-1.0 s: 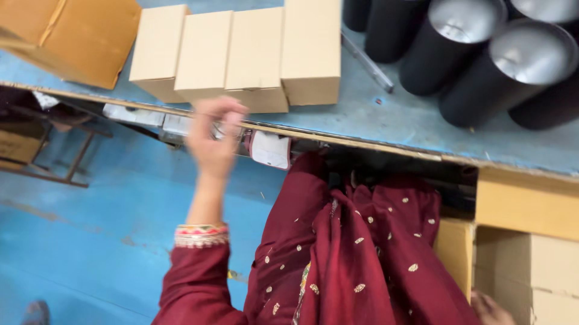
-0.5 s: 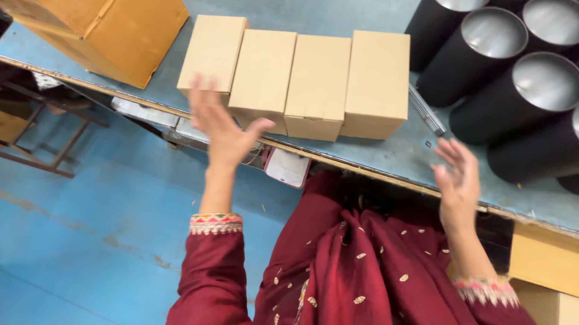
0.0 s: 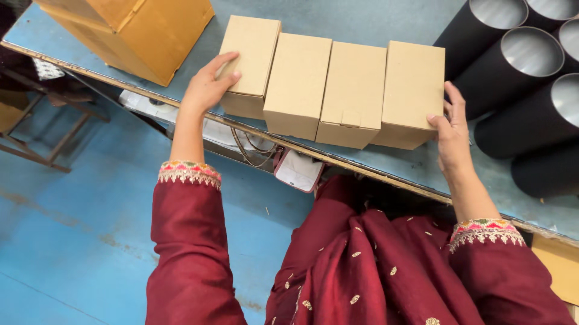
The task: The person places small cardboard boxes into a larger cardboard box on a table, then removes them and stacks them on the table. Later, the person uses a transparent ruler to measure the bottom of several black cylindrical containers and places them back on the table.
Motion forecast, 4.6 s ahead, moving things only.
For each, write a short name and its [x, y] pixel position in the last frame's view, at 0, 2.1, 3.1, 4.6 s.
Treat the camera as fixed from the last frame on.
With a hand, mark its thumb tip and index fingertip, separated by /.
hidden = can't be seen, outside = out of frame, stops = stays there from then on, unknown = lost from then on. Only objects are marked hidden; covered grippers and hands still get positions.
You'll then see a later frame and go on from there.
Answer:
row of four small cardboard boxes: [327, 86] outside outside outside
left hand: [240, 74]/[235, 52] [443, 155]/[449, 105] outside outside
right hand: [432, 118]/[448, 84] outside outside outside

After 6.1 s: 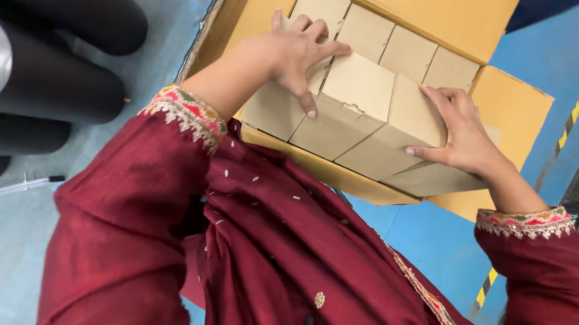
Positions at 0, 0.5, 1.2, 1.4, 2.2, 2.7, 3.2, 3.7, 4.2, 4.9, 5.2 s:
row of four small cardboard boxes: [362, 117] [352, 133] [345, 139] [324, 141] stops
transparent ruler tool with pins: [30, 184] [30, 184] [30, 184] [30, 184] [43, 133] [71, 141] [69, 172] [147, 243] [162, 210] [91, 179] [111, 177]
black cylindrical container: [56, 79] [56, 79] [56, 79] [56, 79] [56, 79] [56, 79] [56, 79] [56, 79] [91, 74] [135, 162] [143, 166]
black round end cap with holes: hidden hidden hidden hidden hidden hidden hidden hidden hidden [143, 151] [147, 163]
left hand: [305, 120]/[351, 48] [292, 157]/[327, 101] [313, 156]/[313, 103] [273, 149]/[259, 123] [200, 221]/[193, 217] [181, 235]/[180, 225] [155, 247]/[161, 223] [98, 286]/[84, 266] [131, 244]/[112, 227] [45, 273]/outside [76, 266]/[27, 250]
right hand: [409, 155]/[425, 87] [370, 180]/[388, 124] [373, 165]/[383, 126] [376, 151]/[386, 124] [66, 181]/[28, 166] [57, 169]/[33, 167] [62, 212]/[36, 210] outside [139, 89]/[76, 8] [171, 124]/[132, 111] [176, 131]/[135, 112]

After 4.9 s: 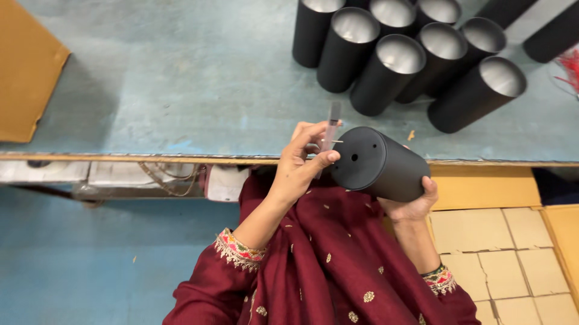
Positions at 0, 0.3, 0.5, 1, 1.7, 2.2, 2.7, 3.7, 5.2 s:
transparent ruler tool with pins: [329, 137] [333, 147] [336, 148] [350, 150] [336, 144] [326, 132] [285, 76] [217, 92] [336, 132]
black cylindrical container: [380, 164] [380, 169] [380, 171] [373, 173] [377, 155] [376, 137] [339, 99] [506, 155] [526, 86]
black cylindrical container: [478, 95] [478, 95] [478, 95] [478, 95] [478, 95] [478, 95] [478, 95] [478, 95] [416, 164]
black round end cap with holes: [356, 158] [348, 163] [345, 165] [333, 169] [335, 145] [334, 127] [289, 88] [224, 105] [224, 105]
left hand: [338, 155]/[335, 125] [339, 167]/[337, 138] [341, 170]/[339, 141] [342, 162]/[344, 139] [328, 157]/[329, 134] [310, 140]/[331, 115] [288, 77]/[291, 79] [217, 88]/[219, 96] [333, 149]/[333, 132]
right hand: [427, 177]/[403, 149] [423, 182]/[404, 150] [423, 185]/[406, 152] [409, 186]/[396, 154] [415, 168]/[406, 135] [410, 150]/[404, 117] [365, 113]/[381, 74] [492, 162]/[541, 120] [457, 187]/[448, 155]

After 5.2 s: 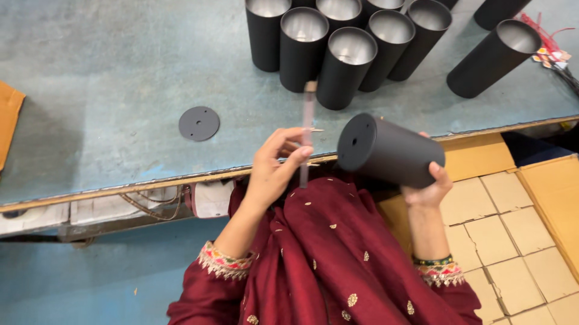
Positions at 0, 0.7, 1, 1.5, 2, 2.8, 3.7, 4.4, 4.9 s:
transparent ruler tool with pins: [308, 134] [333, 147] [333, 153] [318, 163] [312, 173] [234, 135] [288, 111] [301, 146] [281, 152]
black cylindrical container: [391, 151] [374, 167] [370, 169] [361, 169] [359, 167] [255, 111] [336, 143] [331, 149] [325, 149]
black round end cap with holes: [356, 142] [341, 165] [332, 168] [325, 170] [323, 169] hidden [308, 139] [298, 148] [287, 150]
left hand: [308, 150]/[306, 133] [331, 169]/[327, 148] [332, 170]/[324, 149] [304, 191]/[321, 159] [304, 175]/[317, 141] [229, 106]/[241, 117] [286, 132]/[283, 109] [294, 154]/[293, 123] [274, 161]/[272, 140]
right hand: [435, 166]/[422, 136] [417, 175]/[398, 144] [413, 177]/[394, 145] [405, 170]/[382, 142] [401, 171]/[382, 141] [272, 139]/[270, 87] [384, 143]/[364, 131] [375, 148]/[355, 130] [368, 146]/[351, 126]

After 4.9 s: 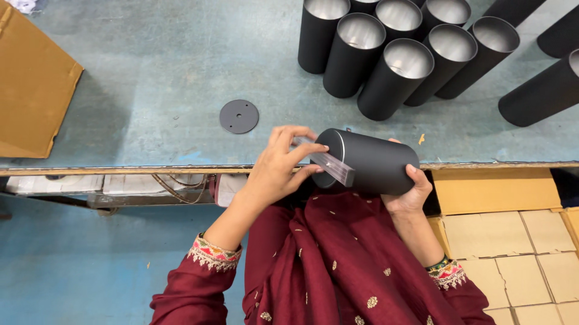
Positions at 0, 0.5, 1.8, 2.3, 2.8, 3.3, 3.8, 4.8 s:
transparent ruler tool with pins: [326, 161] [279, 138] [229, 137] [242, 139] [244, 138] [366, 144] [364, 161] [364, 171]
black cylindrical container: [365, 162] [334, 152] [508, 95] [530, 76] stops
black cylindrical container: [441, 63] [441, 63] [441, 63] [440, 62] [451, 84] [409, 160] [409, 164] [404, 167]
black round end cap with holes: [327, 158] [270, 132] [234, 118] stops
black round end cap with holes: hidden hidden hidden hidden hidden [386, 154] [371, 160] [372, 168]
left hand: [317, 168]/[320, 148] [271, 137]/[283, 132] [227, 137]/[232, 129] [243, 139]/[244, 133] [245, 136]/[246, 130] [363, 160]/[361, 141] [369, 168]/[365, 152] [345, 184]/[363, 150]
right hand: [411, 166]/[393, 141] [350, 184]/[354, 144] [511, 85]/[529, 81] [413, 61]/[428, 55] [447, 85]/[460, 95] [455, 159]/[438, 149] [455, 161]/[443, 151] [451, 162]/[439, 151]

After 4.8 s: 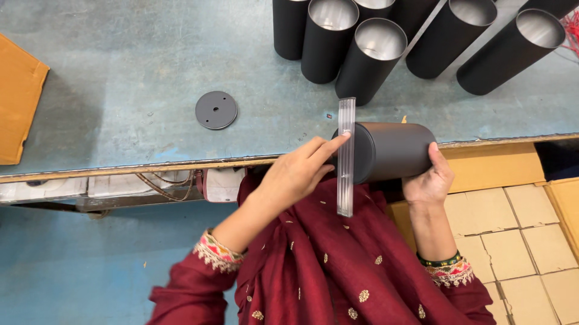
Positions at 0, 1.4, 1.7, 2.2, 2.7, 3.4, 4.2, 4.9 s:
transparent ruler tool with pins: [346, 157] [330, 164] [334, 158] [299, 133] [261, 128] [197, 99] [223, 126] [230, 126]
black cylindrical container: [387, 152] [369, 160] [372, 158] [361, 130] [351, 129] [449, 103] [500, 54] [510, 46]
black cylindrical container: [451, 38] [451, 38] [451, 38] [451, 38] [451, 38] [451, 38] [451, 38] [444, 104]
black round end cap with holes: [355, 153] [336, 163] [340, 158] [304, 136] [262, 129] [210, 108] stops
left hand: [328, 171]/[344, 136] [334, 153]/[314, 105] [313, 167]/[344, 155] [303, 139]/[299, 129] [251, 128]/[264, 125] [195, 91]/[206, 97] [221, 122]/[223, 121] [229, 123]/[229, 121]
right hand: [436, 144]/[423, 134] [417, 147]/[405, 138] [419, 145]/[408, 137] [408, 131]/[397, 128] [366, 157]/[386, 146] [440, 109]/[454, 99] [497, 35]/[520, 16] [481, 96]/[480, 93]

